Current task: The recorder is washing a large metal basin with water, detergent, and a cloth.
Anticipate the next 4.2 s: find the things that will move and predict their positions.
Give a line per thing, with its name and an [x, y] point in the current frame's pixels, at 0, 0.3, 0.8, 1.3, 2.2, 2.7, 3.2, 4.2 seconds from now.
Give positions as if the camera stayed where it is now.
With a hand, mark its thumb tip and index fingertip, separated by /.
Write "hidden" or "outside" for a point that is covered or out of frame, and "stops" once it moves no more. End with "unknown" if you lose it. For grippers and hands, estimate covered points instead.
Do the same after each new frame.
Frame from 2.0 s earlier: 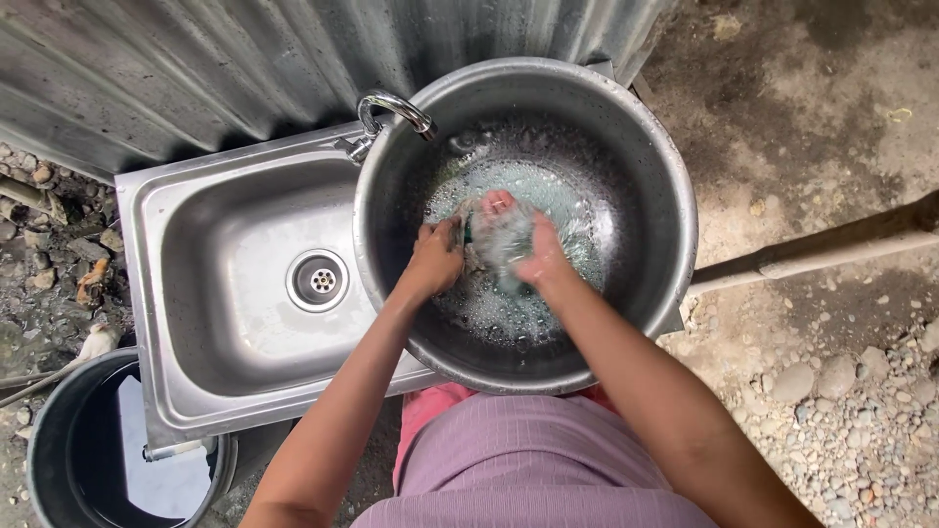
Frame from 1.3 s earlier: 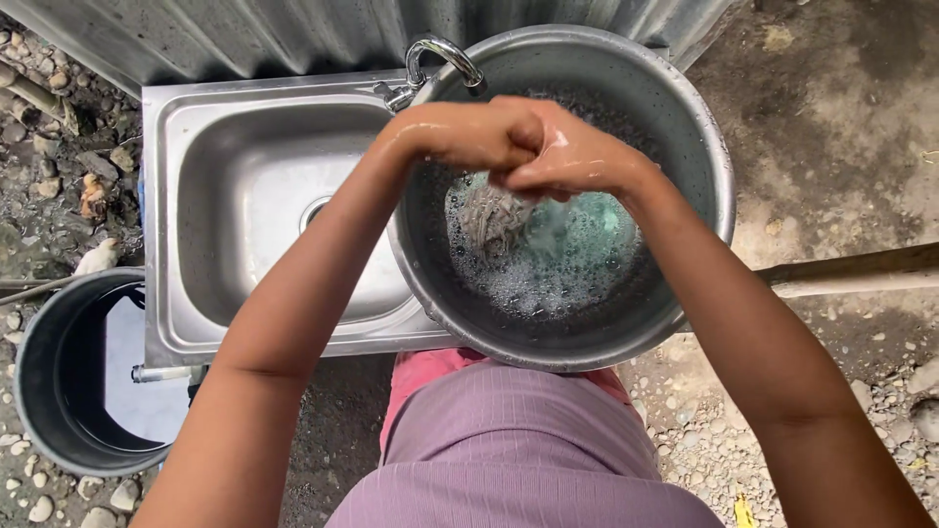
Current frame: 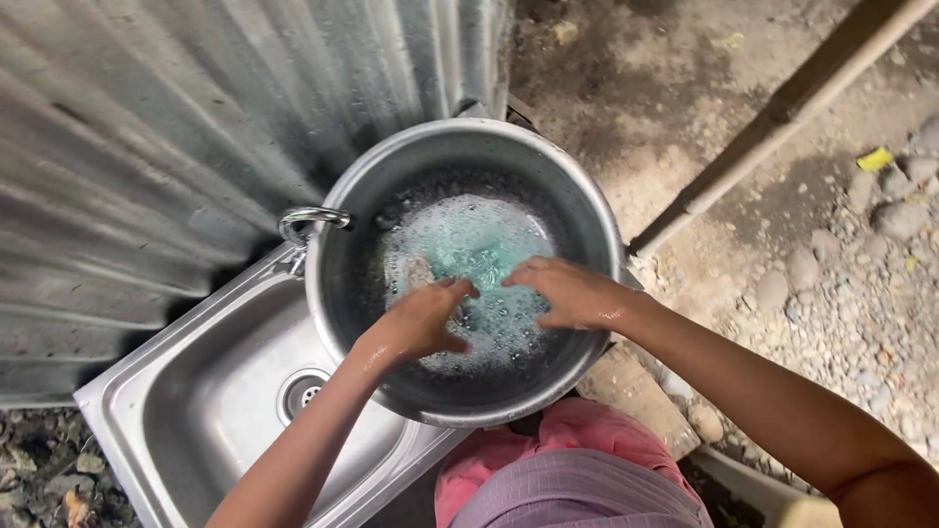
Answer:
large round metal basin: [464, 271] [464, 271] [464, 271] [464, 271] [464, 271] [464, 271] [464, 271] [522, 181]
yellow sponge: hidden hidden hidden hidden [510, 321] [529, 310] [580, 282] [498, 164]
left hand: [465, 346]/[479, 296] [551, 316]/[546, 281] [668, 365]/[664, 330] [595, 400]/[590, 379] [509, 377]/[497, 364] [513, 383]/[505, 368] [500, 352]/[496, 325] [462, 335]/[460, 334]
right hand: [544, 331]/[499, 290] [562, 310]/[552, 279] [658, 342]/[647, 317] [607, 366]/[594, 344] [520, 319]/[522, 304] [529, 292]/[530, 281] [596, 304]/[579, 241] [519, 171]/[485, 151]

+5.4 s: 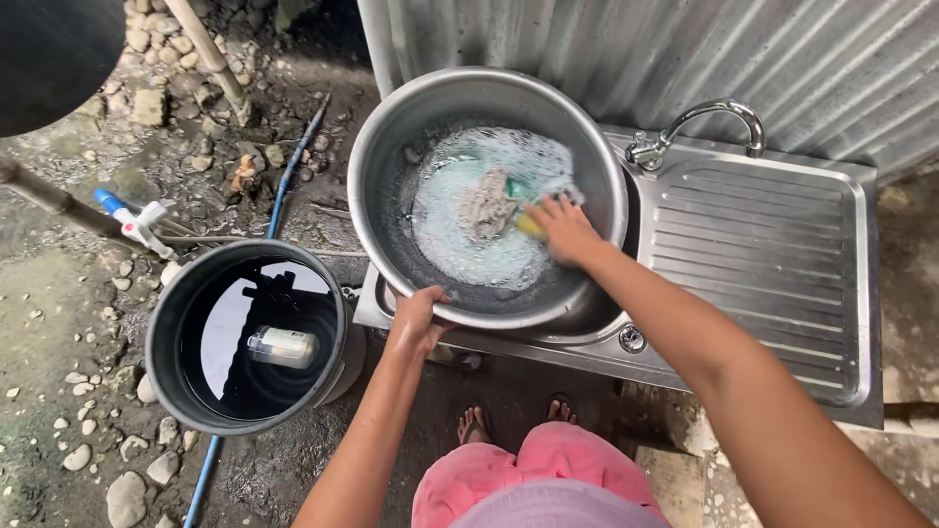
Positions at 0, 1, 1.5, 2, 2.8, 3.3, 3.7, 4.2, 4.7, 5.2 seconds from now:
large round metal basin: [487, 198] [522, 174] [522, 174] [522, 174] [521, 195] [440, 246] [308, 268] [288, 250] [346, 189] [480, 176]
gray-beige cloth: [487, 204] [567, 193] [612, 187] [612, 187] [612, 187] [516, 223] [373, 278] [328, 269] [370, 224] [501, 218]
yellow sponge: [531, 223] [588, 214] [786, 158] [818, 176] [842, 68] [622, 10] [463, 90] [496, 112] [521, 89] [697, 211]
left hand: [441, 293]/[432, 289] [447, 265]/[375, 258] [680, 245]/[674, 198] [747, 308]/[767, 296] [517, 275]/[459, 248] [417, 366]/[397, 364] [327, 409]/[305, 411] [340, 357]/[325, 357] [390, 295]/[358, 302] [481, 299]/[442, 289]
right hand: [542, 228]/[519, 192] [593, 229]/[574, 188] [783, 160]/[762, 147] [826, 177]/[808, 159] [850, 70]/[821, 58] [612, 20]/outside [462, 83]/[451, 84] [484, 56]/[491, 89] [546, 19]/[540, 67] [719, 183]/[687, 176]

